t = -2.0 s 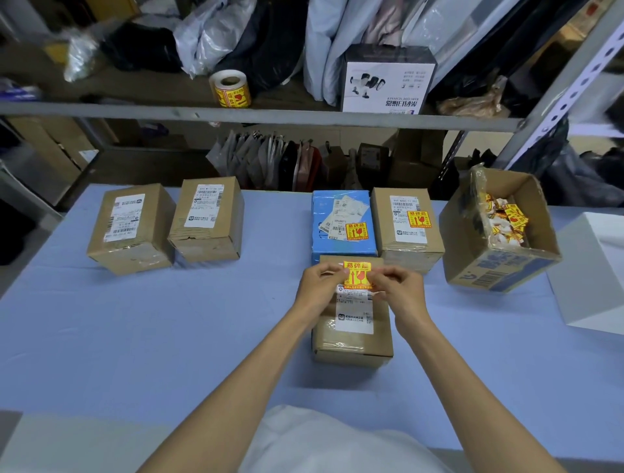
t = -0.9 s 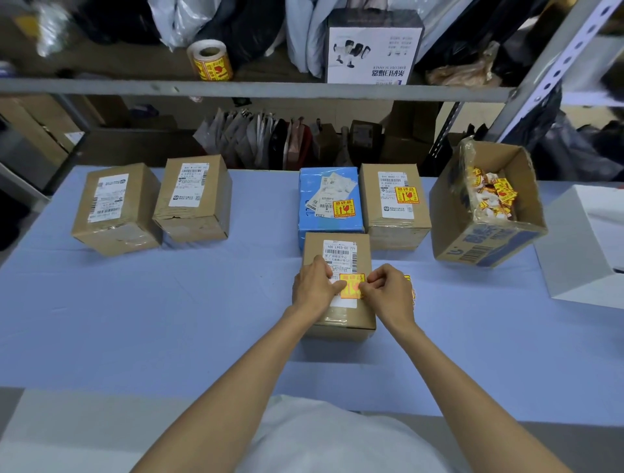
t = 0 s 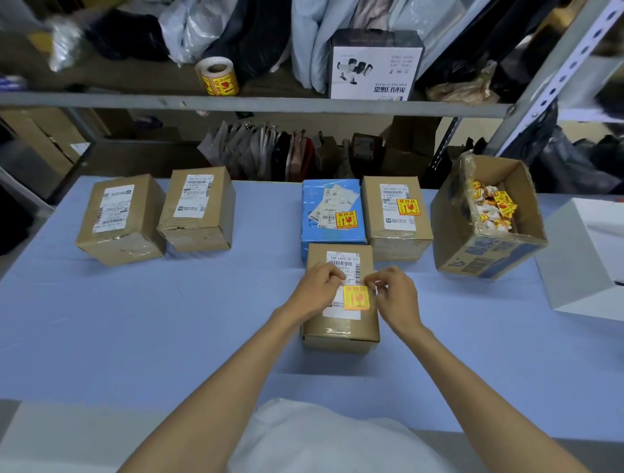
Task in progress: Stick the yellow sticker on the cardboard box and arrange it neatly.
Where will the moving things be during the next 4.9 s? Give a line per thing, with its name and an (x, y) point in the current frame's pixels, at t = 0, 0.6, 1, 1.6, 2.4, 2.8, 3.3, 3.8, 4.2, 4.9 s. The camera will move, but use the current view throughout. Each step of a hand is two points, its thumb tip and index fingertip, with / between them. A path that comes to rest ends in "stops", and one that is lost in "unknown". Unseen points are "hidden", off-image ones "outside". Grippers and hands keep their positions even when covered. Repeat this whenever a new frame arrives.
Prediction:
brown cardboard box with shipping label: (340, 297) (340, 297) (340, 297) (340, 297) (340, 297) (340, 297) (340, 297) (340, 297) (337, 296) (251, 284)
yellow and red fragile sticker: (356, 297) (356, 297) (356, 297) (356, 297) (356, 297) (356, 297) (356, 297) (356, 297) (353, 298) (265, 279)
white sticker backing paper: hidden (346, 250) (347, 246) (357, 231) (366, 225) (457, 218) hidden hidden hidden hidden
left hand: (337, 276)/(345, 278) (343, 227)/(363, 238) (348, 249)/(369, 238) (353, 229)/(357, 222) (368, 227)/(372, 227) (435, 221)/(452, 217) (484, 188)/(487, 182) (391, 234)/(392, 224) (330, 280)/(307, 271) (235, 276)/(222, 259)
right hand: (375, 286)/(364, 278) (350, 247)/(345, 233) (351, 246)/(346, 242) (363, 227)/(357, 226) (369, 227)/(364, 226) (457, 218)/(457, 221) (539, 192)/(530, 183) (425, 227)/(419, 224) (361, 292)/(373, 289) (266, 284)/(275, 268)

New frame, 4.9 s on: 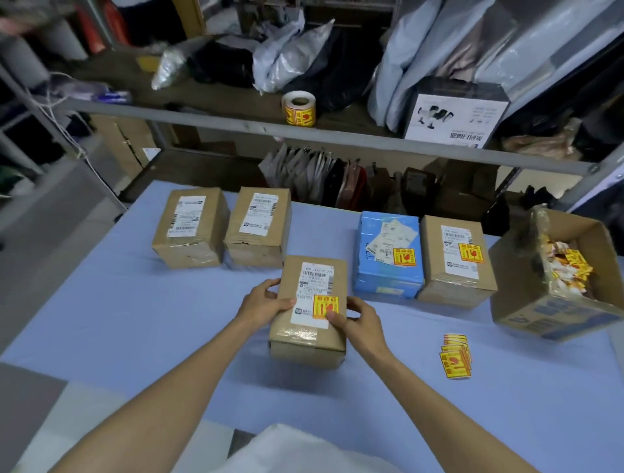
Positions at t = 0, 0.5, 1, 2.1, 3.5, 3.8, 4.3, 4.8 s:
brown cardboard box with shipping label: (310, 310) (328, 239) (329, 239) (328, 243) stops
brown cardboard box with shipping label: (258, 226) (258, 226) (258, 226) (252, 244) (397, 330) (397, 330) (397, 330) (396, 337)
yellow and red fragile sticker: (326, 307) (341, 234) (341, 238) stops
yellow and red fragile sticker: (454, 365) hidden hidden hidden hidden hidden (454, 366) (484, 354)
left hand: (297, 301)/(283, 281) (317, 240)/(303, 222) (318, 241)/(307, 221) (234, 237)/(226, 235) (380, 328)/(364, 296) (383, 326)/(364, 297) (376, 329)/(363, 301) (378, 329)/(362, 302)
right hand: (328, 314)/(337, 298) (342, 237)/(350, 227) (338, 246)/(346, 242) (257, 240)/(272, 235) (409, 339)/(427, 313) (412, 337)/(425, 312) (452, 363)/(472, 361) (475, 355)/(486, 356)

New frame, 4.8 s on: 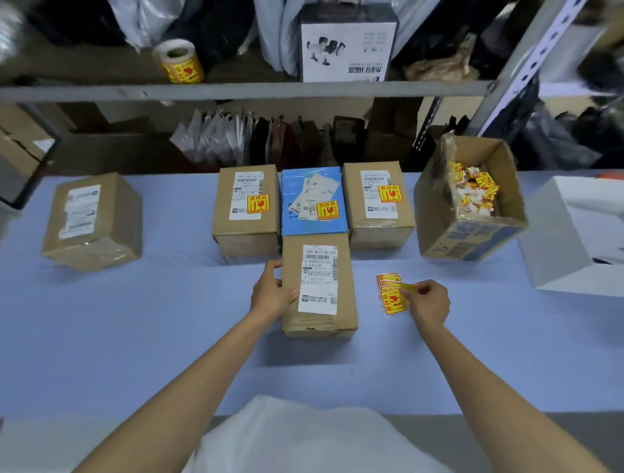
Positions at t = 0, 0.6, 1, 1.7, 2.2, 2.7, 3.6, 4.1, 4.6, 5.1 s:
yellow and red fragile sticker: (409, 287) (310, 254) (307, 239) (315, 239) (301, 250) (313, 246) (317, 246) (312, 245) (303, 253) (307, 248)
left hand: (301, 288)/(285, 264) (307, 246)/(306, 247) (298, 239)/(296, 238) (299, 247)/(301, 249) (297, 241)/(295, 239) (298, 240)/(301, 242) (303, 243)/(307, 250) (301, 241)/(303, 247) (302, 241)/(303, 243) (308, 232)/(306, 240)
right hand: (400, 290)/(410, 289) (305, 253)/(308, 245) (303, 237)/(309, 235) (317, 236)/(321, 230) (305, 245)/(313, 238) (320, 234)/(314, 230) (325, 234)/(319, 230) (326, 228)/(325, 224) (304, 238)/(299, 243) (310, 234)/(305, 242)

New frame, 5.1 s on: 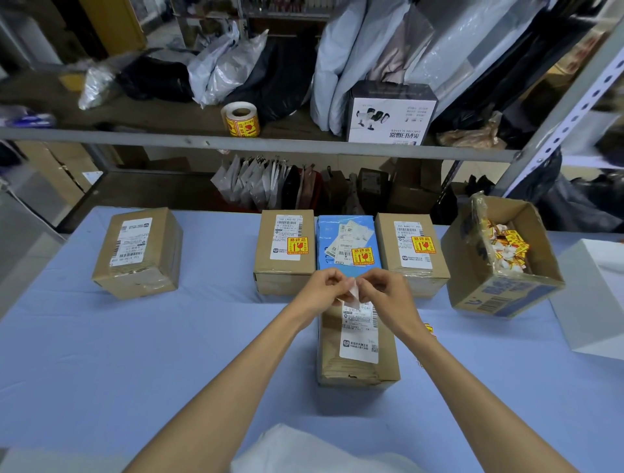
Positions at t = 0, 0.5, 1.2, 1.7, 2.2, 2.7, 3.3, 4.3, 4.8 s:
yellow and red fragile sticker: (354, 293) (358, 281) (362, 282) (359, 283) (363, 288) (361, 278) (363, 307) (372, 333) (372, 333)
white sticker backing paper: hidden (346, 282) (321, 272) hidden hidden hidden hidden hidden hidden
left hand: (355, 277)/(352, 284) (341, 271)/(341, 278) (320, 272)/(334, 272) (320, 287)/(334, 271) (370, 287)/(360, 281) (358, 278)/(352, 279) (355, 304)/(352, 309) (366, 333)/(346, 322) (367, 334)/(349, 323)
right hand: (357, 279)/(352, 286) (368, 274)/(366, 278) (375, 274)/(374, 278) (372, 275)/(371, 278) (371, 281)/(372, 286) (372, 282)/(370, 283) (374, 304)/(373, 312) (382, 331)/(396, 320) (383, 330)/(396, 327)

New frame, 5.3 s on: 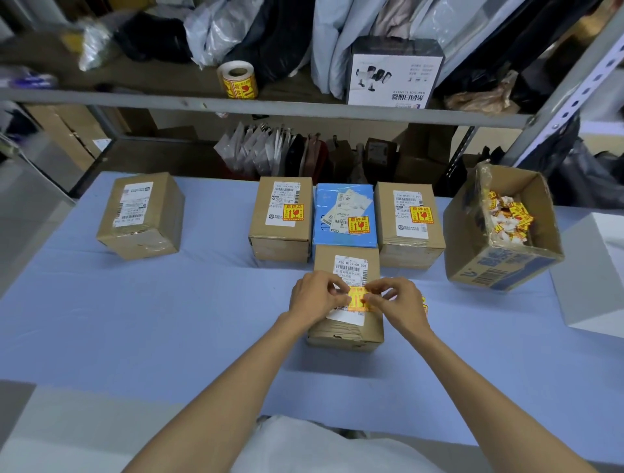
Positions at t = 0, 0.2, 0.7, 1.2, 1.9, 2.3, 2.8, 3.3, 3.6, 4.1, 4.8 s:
white sticker backing paper: hidden hidden hidden (347, 227) (358, 202) (355, 197) (372, 204) hidden hidden hidden hidden
left hand: (352, 297)/(348, 289) (352, 298)/(352, 287) (342, 295)/(346, 282) (351, 229)/(349, 225) (358, 199)/(357, 196) (355, 200)/(357, 196) (371, 211)/(373, 206) (444, 219)/(458, 215) (485, 188)/(493, 190) (496, 187)/(494, 185) (350, 308)/(321, 267)
right hand: (366, 294)/(367, 286) (359, 307)/(359, 288) (383, 294)/(370, 282) (349, 231)/(350, 229) (355, 198)/(357, 199) (358, 199)/(359, 195) (375, 205)/(371, 203) (460, 210)/(461, 206) (517, 209)/(517, 207) (526, 199)/(530, 187) (364, 296)/(374, 276)

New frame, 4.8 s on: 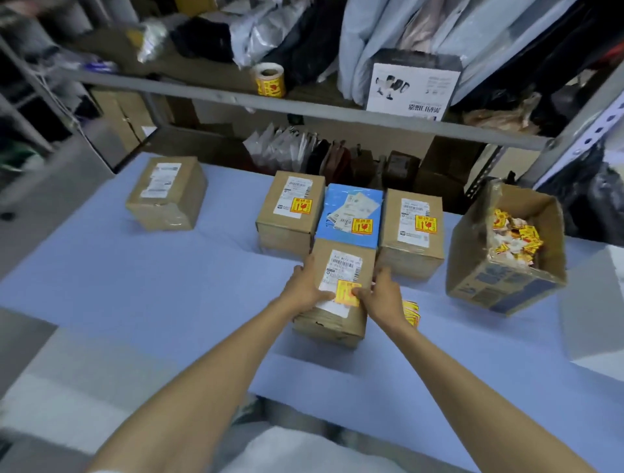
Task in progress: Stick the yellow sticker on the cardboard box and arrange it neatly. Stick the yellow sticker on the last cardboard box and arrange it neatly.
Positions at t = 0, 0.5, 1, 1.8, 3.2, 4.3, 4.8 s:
brown cardboard box with shipping label: (336, 291) (262, 293) (193, 241) (233, 188) (233, 199) stops
brown cardboard box with shipping label: (167, 192) (167, 192) (167, 192) (167, 192) (160, 264) (333, 304) (334, 304)
yellow and red fragile sticker: (348, 294) (275, 294) (204, 239) (242, 189) (241, 194) stops
left hand: (338, 299)/(318, 258) (257, 306)/(236, 271) (181, 247)/(171, 230) (220, 195)/(217, 181) (134, 264)/(119, 247) (311, 306)/(302, 271) (308, 304)/(298, 271)
right hand: (353, 290)/(367, 273) (267, 303)/(287, 273) (204, 245)/(212, 229) (241, 196)/(250, 192) (151, 260)/(170, 240) (343, 324)/(360, 299) (344, 325)/(360, 298)

